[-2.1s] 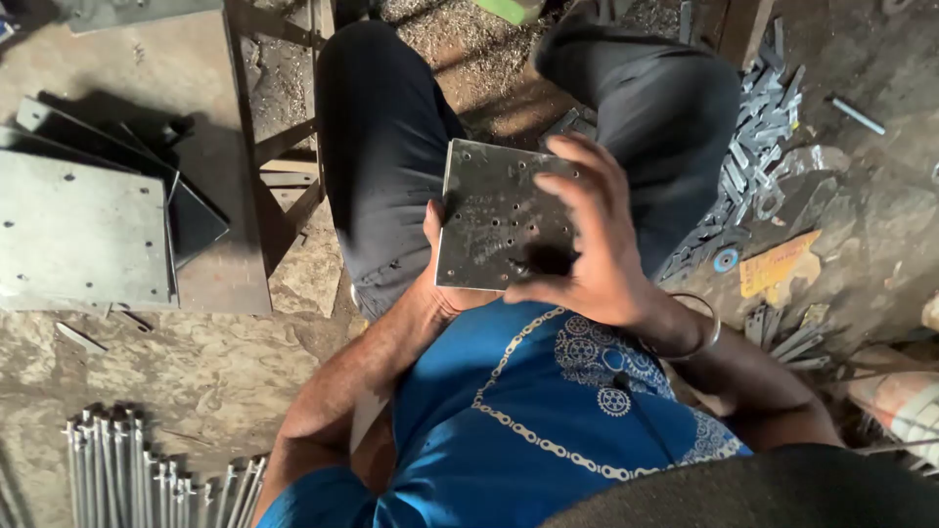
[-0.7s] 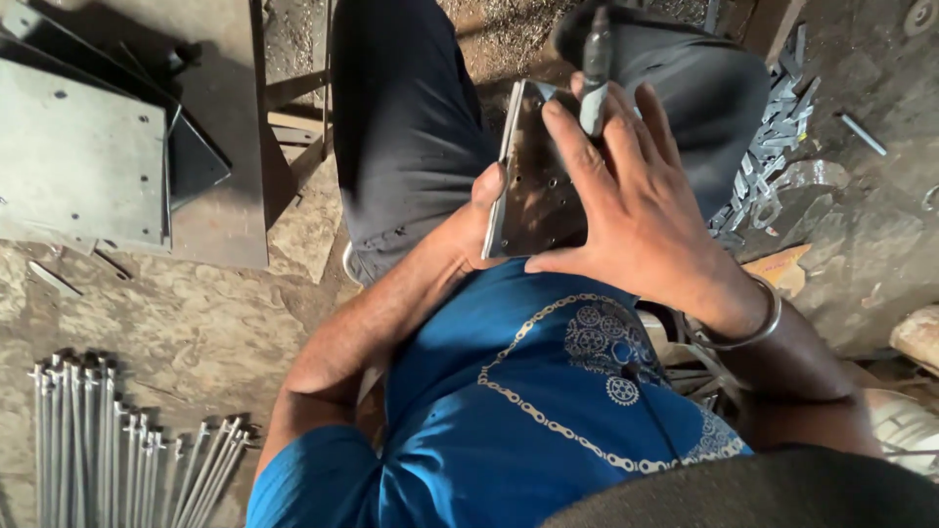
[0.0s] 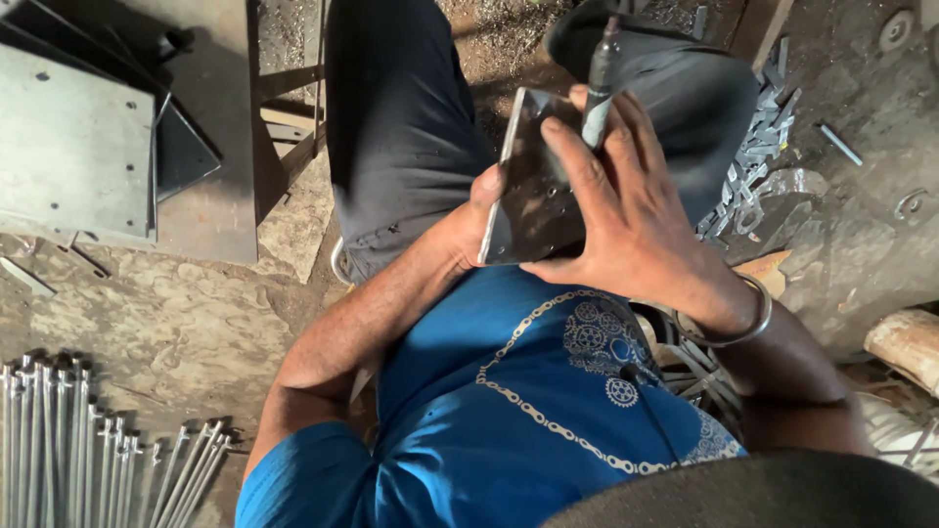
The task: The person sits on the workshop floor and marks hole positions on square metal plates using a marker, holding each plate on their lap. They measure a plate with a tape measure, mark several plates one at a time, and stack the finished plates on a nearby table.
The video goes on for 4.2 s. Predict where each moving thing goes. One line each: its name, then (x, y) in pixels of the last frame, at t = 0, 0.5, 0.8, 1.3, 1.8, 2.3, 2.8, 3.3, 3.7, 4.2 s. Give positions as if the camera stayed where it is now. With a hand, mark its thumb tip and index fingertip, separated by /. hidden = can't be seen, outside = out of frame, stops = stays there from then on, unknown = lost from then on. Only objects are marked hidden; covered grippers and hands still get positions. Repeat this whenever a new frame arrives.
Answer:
dark square metal plate with center holes: (549, 183) (552, 190) (548, 193) (558, 195) (540, 235) (560, 267) (510, 189) (491, 179) (584, 150) (662, 171)
gray and black marker: (600, 85) (693, 123) (683, 106) (686, 113) (676, 188) (665, 267) (555, 125) (541, 106) (640, 166) (692, 176)
square metal plate with drawn circle: (546, 185) (545, 190) (545, 193) (555, 195) (538, 229) (557, 257) (502, 188) (483, 178) (387, 68) outside
left hand: (501, 165)/(579, 154) (467, 167)/(582, 135) (467, 177)/(588, 125) (442, 224)/(524, 173) (455, 280)/(599, 164) (462, 317)/(590, 212) (462, 191)/(536, 170) (418, 155)/(507, 141) (305, 67)/(404, 61) outside
right hand: (525, 258)/(552, 122) (543, 319)/(629, 133) (545, 309)/(607, 144) (547, 276)/(604, 154) (548, 292)/(601, 211) (550, 297)/(605, 270) (514, 277)/(511, 150) (494, 274)/(499, 134) (596, 273)/(647, 83) (651, 259)/(699, 124)

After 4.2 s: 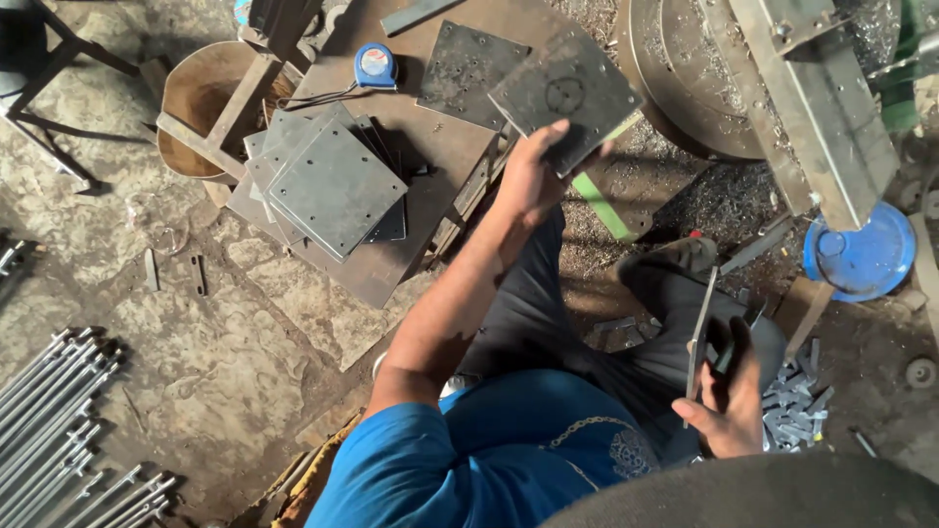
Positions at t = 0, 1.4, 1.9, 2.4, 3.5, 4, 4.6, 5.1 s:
dark square metal plate with center holes: (701, 345) (661, 300) (648, 296) (638, 291) (635, 288) (654, 320) (654, 323) (653, 310)
gray and black marker: (723, 356) (750, 286) (730, 281) (710, 270) (689, 269) (701, 317) (701, 319) (688, 293)
square metal plate with drawn circle: (565, 98) (611, 288) (599, 289) (593, 286) (592, 271) (489, 80) (500, 71) (492, 97)
left hand: (556, 121)/(578, 126) (601, 304)/(615, 290) (594, 305)/(607, 292) (586, 302)/(600, 291) (583, 273)/(599, 278) (495, 77)/(503, 80) (499, 94)/(495, 99) (468, 108)/(454, 101)
right hand: (680, 408)/(734, 325) (647, 354)/(722, 271) (651, 339)/(713, 266) (640, 333)/(692, 261) (609, 341)/(672, 257) (629, 370)/(698, 298) (629, 373)/(697, 304) (629, 356)/(687, 288)

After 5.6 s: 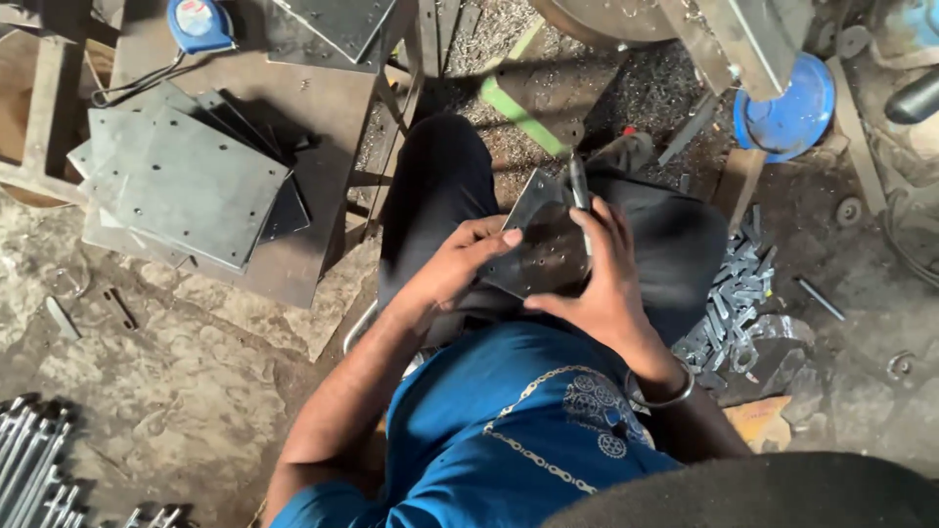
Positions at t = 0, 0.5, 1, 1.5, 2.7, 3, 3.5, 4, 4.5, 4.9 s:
dark square metal plate with center holes: (538, 242) (520, 235) (491, 215) (488, 226) (577, 230) (579, 253) (550, 259) (553, 271) (548, 276) (541, 278)
gray and black marker: (581, 202) (633, 200) (627, 205) (527, 200) (642, 213) (663, 237) (609, 235) (609, 243) (607, 253) (600, 255)
gray square metal plate with edge holes: (198, 186) (198, 186) (198, 186) (198, 186) (359, 218) (522, 231) (543, 257) (547, 270) (542, 274) (534, 276)
left hand: (514, 236)/(539, 234) (478, 228)/(500, 219) (451, 223)/(470, 205) (474, 233)/(489, 209) (252, 228)/(344, 192) (453, 196)/(546, 215) (500, 231)/(572, 242) (512, 250)/(576, 250) (499, 265)/(580, 250) (496, 281)/(572, 258)
right hand: (532, 292)/(581, 210) (642, 222)/(628, 200) (593, 209)/(609, 172) (499, 287)/(488, 203) (553, 303)/(611, 195) (563, 337)/(613, 224) (537, 332)/(557, 233) (538, 342)/(557, 243) (531, 339)/(556, 253) (527, 340)/(547, 257)

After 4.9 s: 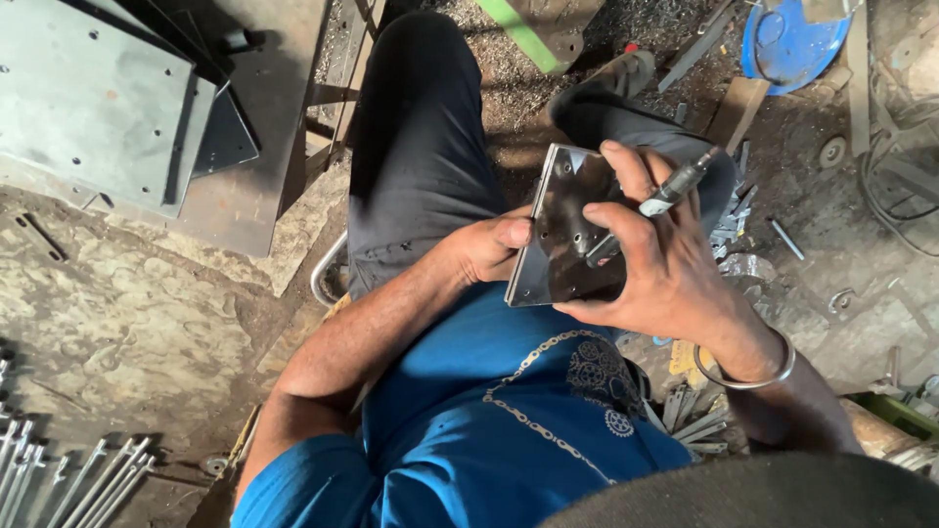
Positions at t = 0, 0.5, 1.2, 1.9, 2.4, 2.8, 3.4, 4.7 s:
dark square metal plate with center holes: (575, 227) (558, 228) (564, 261) (567, 255) (529, 224) (550, 223) (554, 228) (561, 233)
gray and black marker: (654, 204) (649, 199) (657, 248) (652, 230) (796, 220) (773, 289) (720, 278) (765, 261)
gray square metal plate with edge holes: (569, 226) (548, 228) (550, 261) (551, 255) hidden hidden hidden hidden
left hand: (525, 232)/(604, 200) (492, 212)/(584, 209) (490, 280)/(580, 226) (503, 271)/(590, 224) (435, 232)/(599, 186) (456, 221)/(617, 190) (501, 213)/(609, 200) (467, 229)/(618, 199)
right hand: (556, 296)/(594, 207) (565, 321)/(598, 191) (562, 324)/(612, 231) (563, 310)/(607, 222) (699, 290)/(762, 168) (758, 287)/(746, 257) (680, 270)/(690, 250) (699, 293)/(734, 276)

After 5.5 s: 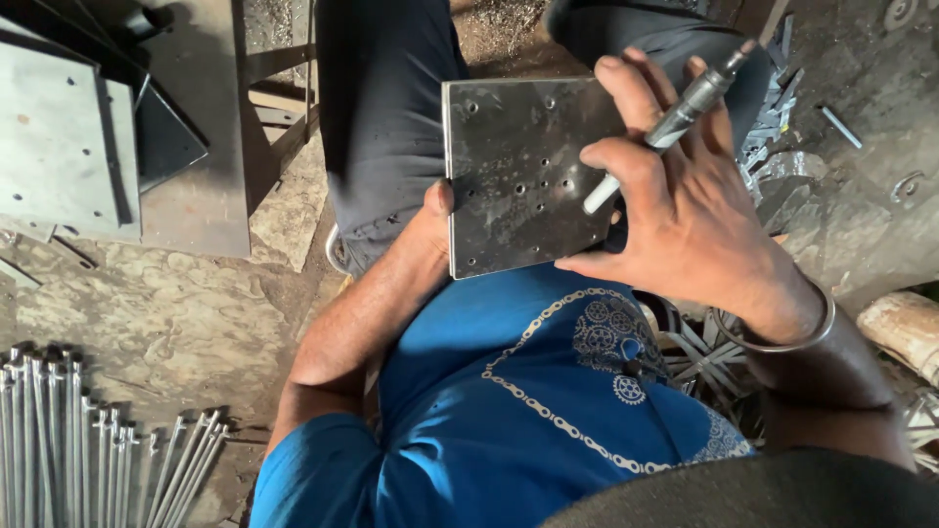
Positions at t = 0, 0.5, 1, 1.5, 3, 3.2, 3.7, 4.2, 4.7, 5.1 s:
dark square metal plate with center holes: (531, 177) (542, 194) (546, 214) (538, 212) (537, 200) (547, 199) (533, 211) (530, 210) (544, 199) (556, 198)
gray and black marker: (669, 129) (674, 143) (658, 176) (647, 165) (637, 229) (624, 239) (676, 255) (658, 260) (658, 268) (635, 259)
gray square metal plate with edge holes: (527, 177) (538, 194) (541, 213) (535, 210) (532, 199) (543, 197) (530, 209) (527, 209) (541, 197) (551, 197)
left hand: (434, 195)/(559, 152) (456, 221)/(566, 168) (467, 239)/(585, 175) (452, 231)/(574, 173) (456, 212)/(589, 172) (454, 218)/(568, 192) (446, 216)/(564, 162) (438, 224)/(559, 132) (450, 220)/(547, 174) (461, 220)/(561, 206)
right hand: (560, 271)/(593, 147) (565, 277)/(595, 162) (560, 280)/(581, 187) (557, 274)/(584, 176) (587, 226)/(603, 194) (568, 226)/(597, 203) (621, 246)/(646, 216) (600, 245)/(625, 223) (607, 256)/(632, 230) (579, 250)/(607, 222)

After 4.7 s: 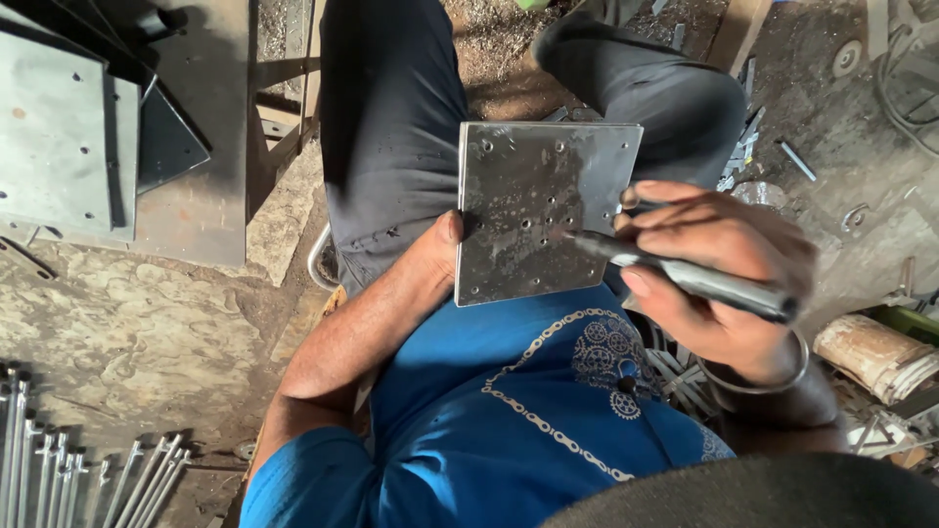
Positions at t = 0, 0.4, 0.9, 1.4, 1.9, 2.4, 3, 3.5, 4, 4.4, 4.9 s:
dark square metal plate with center holes: (544, 213) (556, 213) (558, 213) (558, 213) (556, 213) (553, 211) (547, 209) (536, 207) (617, 197) (802, 163) (790, 174)
gray and black marker: (678, 274) (655, 266) (661, 272) (626, 279) (727, 280) (657, 279) (654, 280) (591, 166) (691, 134) hidden hidden
gray square metal plate with edge holes: (541, 211) (551, 211) (554, 211) (553, 212) (553, 212) (550, 210) (544, 207) (533, 206) (524, 199) (529, 190) (524, 167)
left hand: (455, 227)/(546, 190) (465, 228)/(557, 221) (468, 226)/(571, 210) (472, 228)/(574, 184) (463, 229)/(568, 208) (462, 225)/(567, 206) (455, 220)/(561, 195) (456, 215)/(550, 199) (451, 203)/(558, 169) (417, 185)/(578, 148) (403, 166)/(590, 115)
right hand: (630, 262)/(654, 239) (600, 256)/(629, 230) (607, 262)/(636, 238) (571, 259)/(605, 242) (694, 280)/(726, 246) (603, 269)/(630, 243) (581, 283)/(624, 263) (526, 307)/(560, 178) (600, 333)/(657, 151) (842, 303)/(784, 105) (820, 305)/(768, 112)

